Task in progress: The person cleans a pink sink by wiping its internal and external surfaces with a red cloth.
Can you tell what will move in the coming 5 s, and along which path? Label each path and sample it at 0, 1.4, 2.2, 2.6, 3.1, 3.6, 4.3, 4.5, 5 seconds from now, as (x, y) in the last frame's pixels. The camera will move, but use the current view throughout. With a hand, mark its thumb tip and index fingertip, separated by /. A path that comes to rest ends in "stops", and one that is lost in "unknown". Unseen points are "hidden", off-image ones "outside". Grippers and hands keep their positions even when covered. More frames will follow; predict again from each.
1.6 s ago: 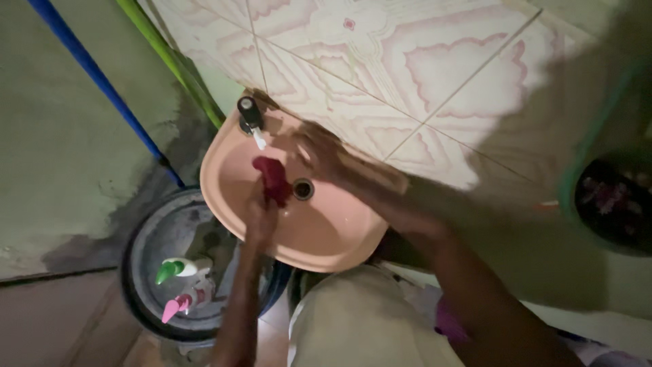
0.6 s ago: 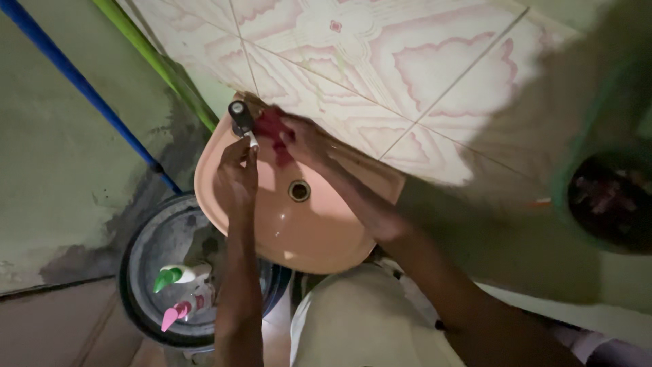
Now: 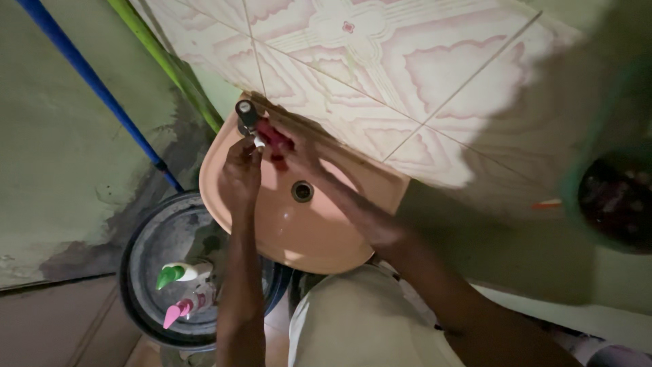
red cloth: (274, 142) (290, 142) (230, 174) (266, 180) (208, 126) (216, 176) (237, 137) (230, 121) (286, 228)
left hand: (260, 147)/(251, 137) (253, 149)/(247, 138) (215, 172)/(207, 159) (251, 183)/(245, 174) (225, 155)/(210, 135) (248, 200)/(221, 173) (243, 171)/(233, 132) (247, 144)/(225, 109) (303, 247)/(292, 234)
right hand: (282, 146)/(276, 130) (313, 161)/(297, 140) (256, 198)/(254, 179) (277, 176)/(267, 172) (288, 196)/(280, 170) (320, 173)/(307, 152) (321, 153)/(305, 134) (320, 154)/(304, 135) (318, 161)/(304, 138)

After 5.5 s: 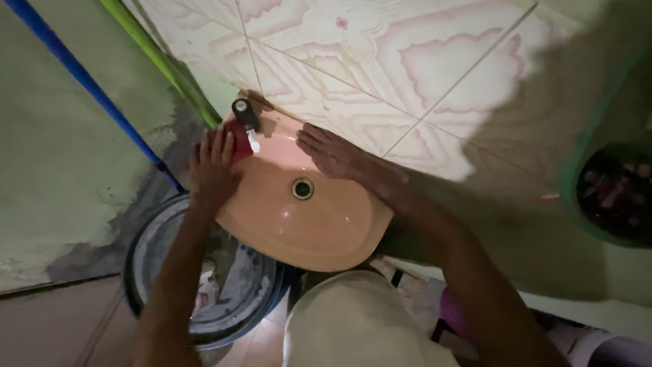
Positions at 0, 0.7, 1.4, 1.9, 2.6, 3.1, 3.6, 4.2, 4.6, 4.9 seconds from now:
red cloth: (235, 142) (279, 237) (275, 143) (296, 234) (266, 135) (298, 236) (269, 149) (317, 260) (304, 152) (255, 145)
left hand: (242, 174)/(228, 134) (266, 219)/(268, 207) (199, 156)/(187, 146) (191, 157)/(195, 153) (195, 155)/(198, 147) (197, 156)/(198, 147) (193, 157)/(197, 149) (177, 165)/(188, 147) (186, 162)/(190, 148) (196, 162)/(194, 150)
right hand: (316, 158)/(300, 138) (294, 243)/(276, 225) (263, 150)/(269, 142) (299, 232)/(299, 229) (282, 149)/(273, 143) (301, 244)/(300, 237) (259, 161)/(261, 148) (317, 244)/(323, 250) (320, 167)/(305, 150) (273, 142)/(259, 133)

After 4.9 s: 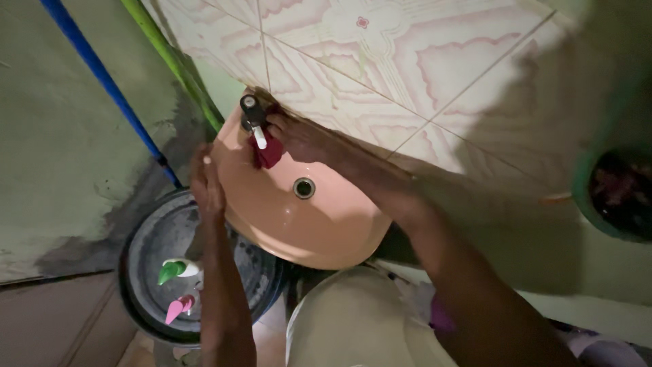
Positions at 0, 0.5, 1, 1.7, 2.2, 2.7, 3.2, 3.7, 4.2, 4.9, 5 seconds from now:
red cloth: (268, 146) (341, 236) (223, 146) (233, 141) (240, 138) (214, 159) (234, 113) (216, 166) (220, 168) (345, 244) (340, 236)
left hand: (209, 159)/(207, 148) (207, 160)/(205, 145) (201, 158)/(206, 140) (262, 207)/(255, 187) (250, 156)/(224, 115) (221, 162)/(198, 156) (234, 116)/(208, 109) (228, 170)/(195, 161) (236, 178)/(197, 156) (341, 221)/(333, 206) (320, 220)/(319, 203)
right hand: (286, 143)/(273, 134) (356, 243)/(339, 227) (216, 170)/(221, 137) (256, 242)/(255, 232) (314, 145)/(292, 127) (311, 142)/(291, 121) (387, 272)/(376, 261) (367, 278)/(354, 273) (392, 260)/(382, 256) (353, 247)/(339, 222) (353, 248)/(341, 232)

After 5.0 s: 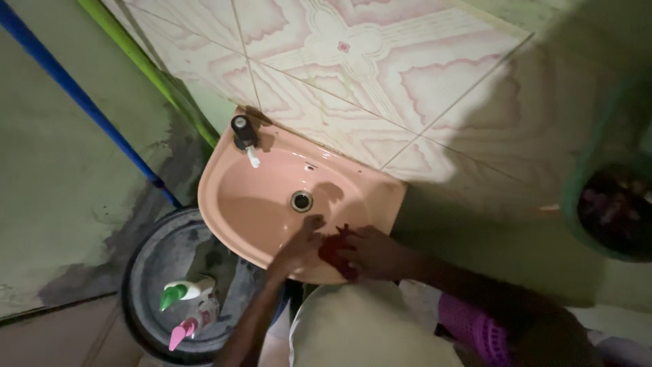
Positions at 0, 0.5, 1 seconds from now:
red cloth: (339, 254) (293, 148) (361, 187)
left hand: (319, 236)/(318, 219) (230, 203)/(226, 183) (230, 207)/(225, 186)
right hand: (352, 265)/(340, 249) (299, 166)/(293, 149) (365, 202)/(359, 186)

